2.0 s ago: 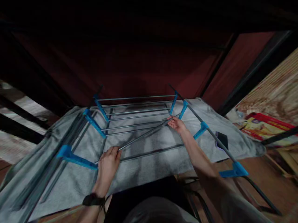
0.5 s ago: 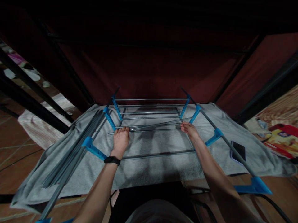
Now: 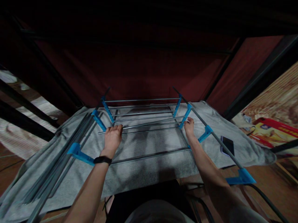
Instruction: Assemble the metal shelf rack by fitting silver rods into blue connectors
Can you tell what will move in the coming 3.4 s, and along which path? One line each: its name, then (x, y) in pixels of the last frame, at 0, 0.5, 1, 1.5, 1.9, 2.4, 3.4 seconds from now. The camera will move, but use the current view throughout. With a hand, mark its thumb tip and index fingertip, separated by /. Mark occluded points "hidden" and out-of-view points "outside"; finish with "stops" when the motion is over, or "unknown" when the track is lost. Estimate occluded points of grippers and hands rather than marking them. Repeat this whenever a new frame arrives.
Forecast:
left hand: (121, 130)/(122, 128) (123, 128)/(123, 127) (122, 127)/(123, 124) (122, 128)/(124, 126) (121, 128)/(123, 127) (120, 128)/(123, 126) (120, 124)/(123, 123)

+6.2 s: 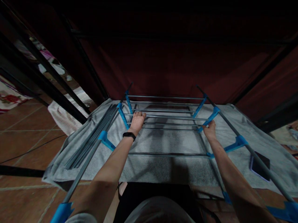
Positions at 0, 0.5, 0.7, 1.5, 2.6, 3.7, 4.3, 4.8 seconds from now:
left hand: (142, 118)/(145, 116) (142, 120)/(145, 119) (142, 121)/(145, 120) (143, 120)/(146, 119) (143, 121)/(146, 120) (140, 121)/(143, 117) (127, 119)/(126, 117) (128, 119)/(127, 117)

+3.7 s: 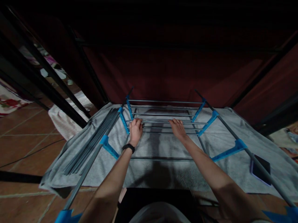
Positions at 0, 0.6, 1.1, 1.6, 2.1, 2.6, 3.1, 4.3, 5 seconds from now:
left hand: (140, 125)/(143, 120) (127, 123)/(126, 121) stops
right hand: (173, 124)/(168, 122) (173, 125)/(169, 123) (172, 124)/(168, 122) (152, 125)/(147, 122) stops

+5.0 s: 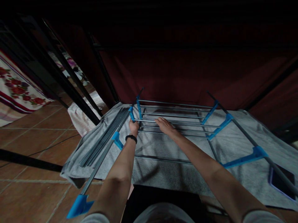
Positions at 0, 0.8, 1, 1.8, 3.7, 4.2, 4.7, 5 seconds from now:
left hand: (137, 122)/(136, 120) (137, 123)/(136, 120) (137, 123)/(136, 120) (138, 122)/(135, 120) (136, 121)/(135, 123) (136, 121)/(136, 122) (144, 135)/(138, 129) (152, 153)/(153, 146)
right hand: (161, 123)/(155, 124) (155, 124)/(155, 123) (154, 124)/(155, 123) (171, 124)/(171, 122) (219, 128)/(218, 127) stops

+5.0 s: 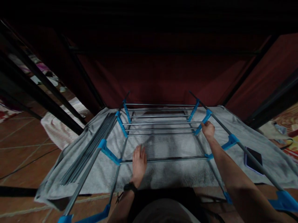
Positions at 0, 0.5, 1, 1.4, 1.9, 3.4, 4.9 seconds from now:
left hand: (144, 156)/(145, 149) (145, 159)/(149, 155) (145, 159)/(148, 155) (145, 158)/(148, 155) (160, 129)/(163, 127) (181, 104)/(183, 105) (183, 104)/(182, 106)
right hand: (202, 125)/(202, 125) (202, 124)/(202, 125) (198, 132)/(203, 127) (200, 100)/(197, 97) (198, 100)/(198, 102) (197, 102)/(195, 101) (197, 103)/(195, 101)

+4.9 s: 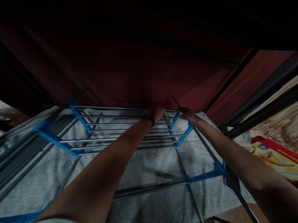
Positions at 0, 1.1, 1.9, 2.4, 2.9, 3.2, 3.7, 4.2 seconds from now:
right hand: (180, 111)/(178, 109) (180, 112)/(178, 108) (179, 112)/(178, 109) (179, 110)/(177, 109) (180, 113)/(178, 111) (178, 114)/(180, 110) (155, 124)/(153, 119) (134, 142)/(131, 137)

